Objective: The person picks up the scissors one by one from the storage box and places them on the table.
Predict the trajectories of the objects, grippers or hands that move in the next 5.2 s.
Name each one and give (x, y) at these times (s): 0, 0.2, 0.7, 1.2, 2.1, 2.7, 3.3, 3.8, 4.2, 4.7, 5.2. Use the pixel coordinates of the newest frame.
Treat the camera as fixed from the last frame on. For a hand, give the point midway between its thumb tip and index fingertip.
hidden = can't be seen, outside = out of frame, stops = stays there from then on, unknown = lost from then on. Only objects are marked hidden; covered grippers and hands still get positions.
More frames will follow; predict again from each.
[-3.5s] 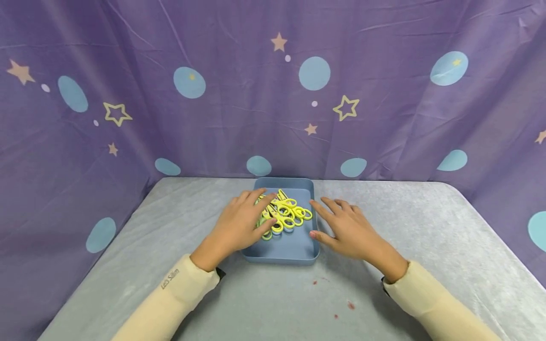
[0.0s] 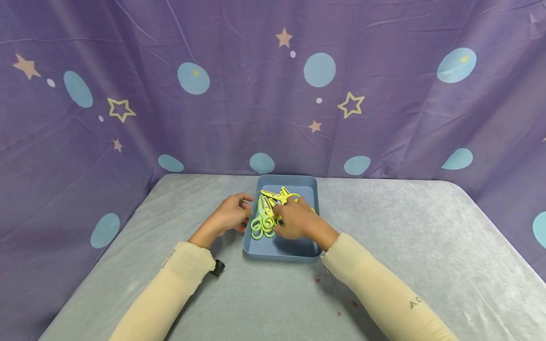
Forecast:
yellow craft scissors: (275, 207) (274, 206) (278, 204) (283, 198) (308, 185) (331, 176) (339, 178) (335, 182) (332, 185) (331, 189) (332, 192)
right hand: (269, 224) (270, 225) (273, 228) (276, 223) (295, 204) (315, 195) (324, 198) (323, 202) (320, 205) (319, 204) (319, 199)

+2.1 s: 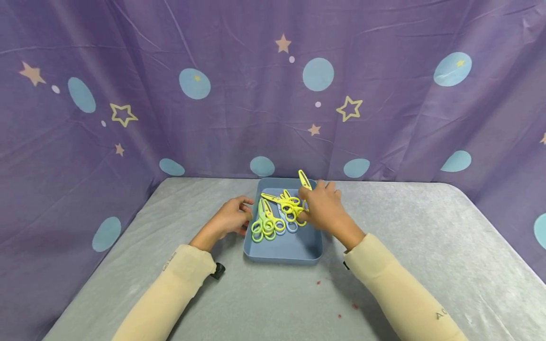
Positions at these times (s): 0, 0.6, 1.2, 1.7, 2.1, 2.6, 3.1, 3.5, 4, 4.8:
yellow craft scissors: (307, 188) (330, 178) (338, 180) (335, 184) (331, 187) (331, 191) (331, 195) hidden hidden (331, 197)
right hand: (295, 207) (315, 198) (324, 201) (323, 204) (320, 207) (319, 207) (319, 201) (312, 195) (298, 195) (279, 200)

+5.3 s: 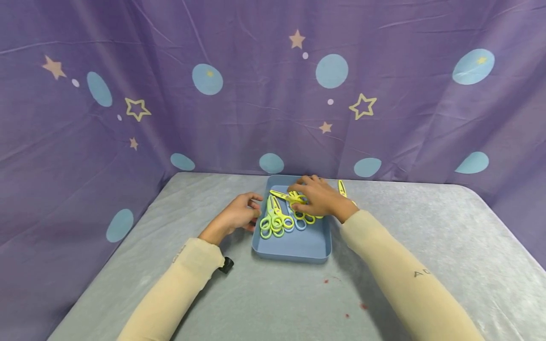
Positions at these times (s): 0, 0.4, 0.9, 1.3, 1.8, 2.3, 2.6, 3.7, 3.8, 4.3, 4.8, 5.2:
yellow craft scissors: (288, 197) (289, 198) (289, 198) (289, 199) (289, 195) (290, 193) (292, 193) (316, 179) (320, 178) (340, 174) (356, 177) (365, 182)
right hand: (283, 200) (283, 203) (283, 204) (283, 208) (284, 209) (285, 206) (284, 207) (305, 194) (308, 192) (326, 187) (342, 188) (349, 192)

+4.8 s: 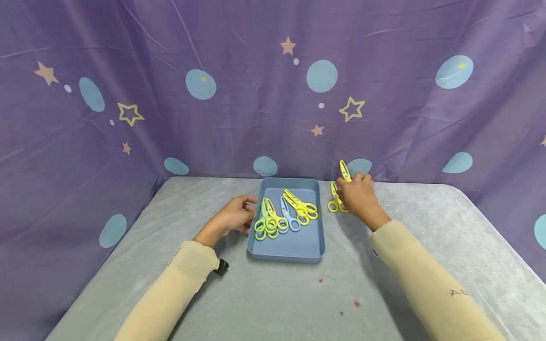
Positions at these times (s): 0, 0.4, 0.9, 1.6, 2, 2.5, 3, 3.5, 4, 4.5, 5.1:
yellow craft scissors: (348, 178) (358, 184) (359, 186) (359, 189) (357, 190) (356, 190) (356, 190) (358, 197) stops
right hand: (334, 189) (341, 194) (343, 198) (344, 202) (343, 203) (341, 206) (341, 203) (337, 198) (326, 195) (314, 194) (296, 194)

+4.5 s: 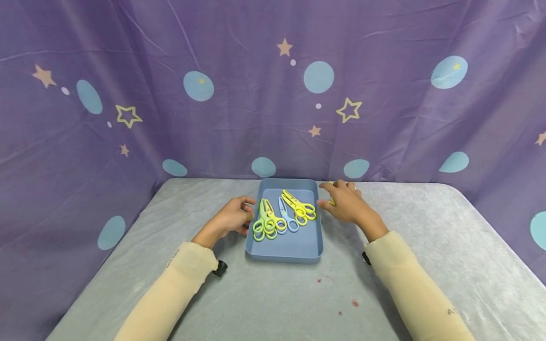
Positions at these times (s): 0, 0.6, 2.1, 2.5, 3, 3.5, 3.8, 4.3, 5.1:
yellow craft scissors: (299, 204) (299, 204) (299, 204) (299, 204) (287, 200) (283, 201) (284, 202) stops
right hand: (312, 194) (294, 194) (275, 210) (273, 217) (269, 223) (272, 218) (274, 217) (278, 221) (280, 228)

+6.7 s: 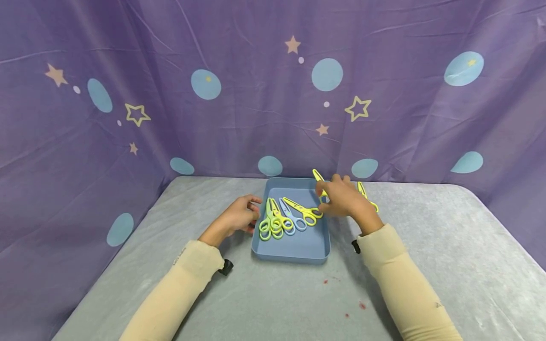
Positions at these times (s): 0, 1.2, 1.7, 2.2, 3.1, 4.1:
yellow craft scissors: (322, 185) (362, 179) (374, 183) (380, 188) (382, 197) (383, 201)
right hand: (313, 203) (352, 194) (360, 196) (368, 201) (373, 210) (362, 196)

